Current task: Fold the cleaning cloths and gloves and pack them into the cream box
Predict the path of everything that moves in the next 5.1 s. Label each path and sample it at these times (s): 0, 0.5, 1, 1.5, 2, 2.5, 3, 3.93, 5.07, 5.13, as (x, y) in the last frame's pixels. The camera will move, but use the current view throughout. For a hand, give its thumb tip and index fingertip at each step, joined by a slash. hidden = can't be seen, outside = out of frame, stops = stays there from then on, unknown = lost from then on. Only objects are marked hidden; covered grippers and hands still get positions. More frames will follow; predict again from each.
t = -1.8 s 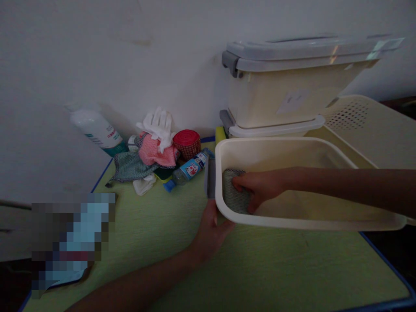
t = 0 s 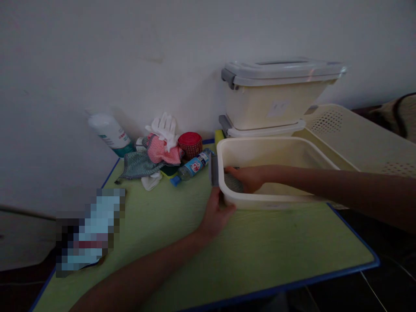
large yellow and green sponge: (219, 136) (219, 136) (219, 136) (219, 136) (219, 136) (219, 136) (219, 136) (222, 135) (170, 187) (177, 192)
left hand: (235, 205)/(231, 187) (235, 205)/(231, 182) (201, 199)/(195, 173) (171, 186)/(169, 169) (175, 189)/(172, 172) (176, 193)/(179, 176) (175, 193)/(179, 177) (221, 145)/(225, 143) (153, 187)/(155, 179) (158, 190)/(160, 182)
right hand: (245, 193)/(225, 173) (251, 171)/(240, 171) (202, 241)/(198, 236) (183, 209)/(180, 210) (185, 209)/(181, 211) (185, 209)/(183, 212) (186, 210)/(183, 215) (185, 211)/(184, 215) (185, 205)/(184, 189) (185, 208)/(184, 185)

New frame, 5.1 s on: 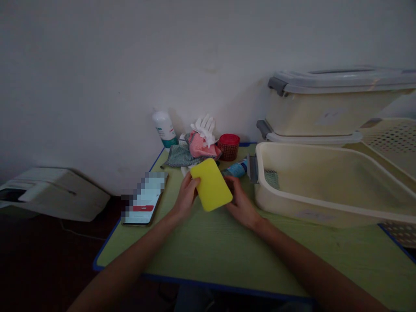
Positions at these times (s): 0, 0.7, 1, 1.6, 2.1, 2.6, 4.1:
large yellow and green sponge: (211, 185) (211, 184) (209, 190) (206, 196) (206, 199) (212, 196) (210, 200)
left hand: (200, 178)/(200, 172) (198, 177)/(197, 183) (206, 186)/(210, 183) (195, 176)/(217, 185) (202, 177)/(217, 190) (202, 175)/(211, 174) unknown
right hand: (219, 199)/(221, 179) (216, 203)/(218, 178) (218, 209)/(209, 188) (203, 225)/(215, 183) (202, 230)/(217, 186) (210, 215)/(221, 188) (206, 228)/(213, 184)

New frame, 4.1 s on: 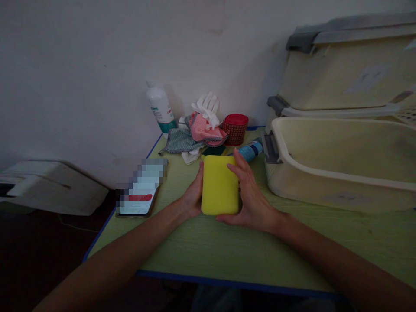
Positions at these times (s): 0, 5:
large yellow and green sponge: (220, 185) (358, 168)
right hand: (215, 217)/(224, 164) (409, 107)/(376, 119)

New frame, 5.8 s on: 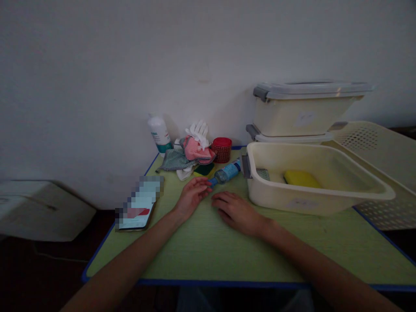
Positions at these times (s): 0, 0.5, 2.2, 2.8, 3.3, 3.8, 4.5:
white glove: (198, 133) (198, 133) (211, 141) (212, 134) (211, 138) (203, 206) (211, 211)
white glove: hidden hidden hidden (214, 138) (214, 142) (215, 192) hidden
left hand: (207, 187)/(207, 181) (200, 160)/(192, 138) (217, 144)/(215, 141) (212, 129)/(210, 128) (208, 119)/(199, 123) (215, 175)/(209, 178) unknown
right hand: (219, 210)/(213, 209) (219, 211)/(212, 208) (220, 211)/(212, 209) (220, 211)/(213, 209) (220, 211)/(212, 208) (220, 212)/(212, 208) (229, 205)/(218, 194)

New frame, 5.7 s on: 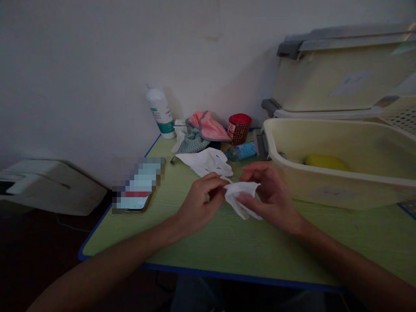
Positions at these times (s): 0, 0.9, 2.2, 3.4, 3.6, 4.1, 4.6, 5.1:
white glove: (242, 198) (223, 206) (215, 213) (227, 216) (227, 216) (226, 220) (227, 220) (230, 231)
left hand: (226, 189)/(231, 195) (223, 183)/(221, 172) (199, 199)/(209, 180) (225, 235)/(240, 203) (223, 237)/(240, 205) (221, 246)/(241, 210) (221, 247)/(242, 214) (219, 257)/(243, 225)
right hand: (237, 191)/(244, 173) (235, 188)/(234, 190) (242, 194)/(230, 177) (264, 231)/(265, 242) (264, 221)/(254, 224) (269, 230)/(258, 237) (271, 225)/(265, 233) (265, 225)/(252, 219)

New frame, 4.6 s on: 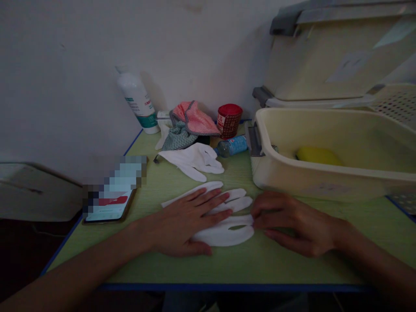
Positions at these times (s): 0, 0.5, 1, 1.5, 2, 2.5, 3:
white glove: (218, 224) (221, 235) (222, 237) (218, 240) stops
left hand: (212, 253)/(233, 215) (210, 265)/(235, 227) (211, 265)/(234, 226) (212, 266)/(238, 225) (212, 265)/(235, 227) (213, 265)/(238, 225) unknown
right hand: (265, 227)/(259, 235) (258, 227)/(245, 220) (258, 226)/(258, 225) (230, 221)/(226, 194) (233, 211)/(229, 189) (232, 219)/(225, 196) (231, 208)/(225, 191)

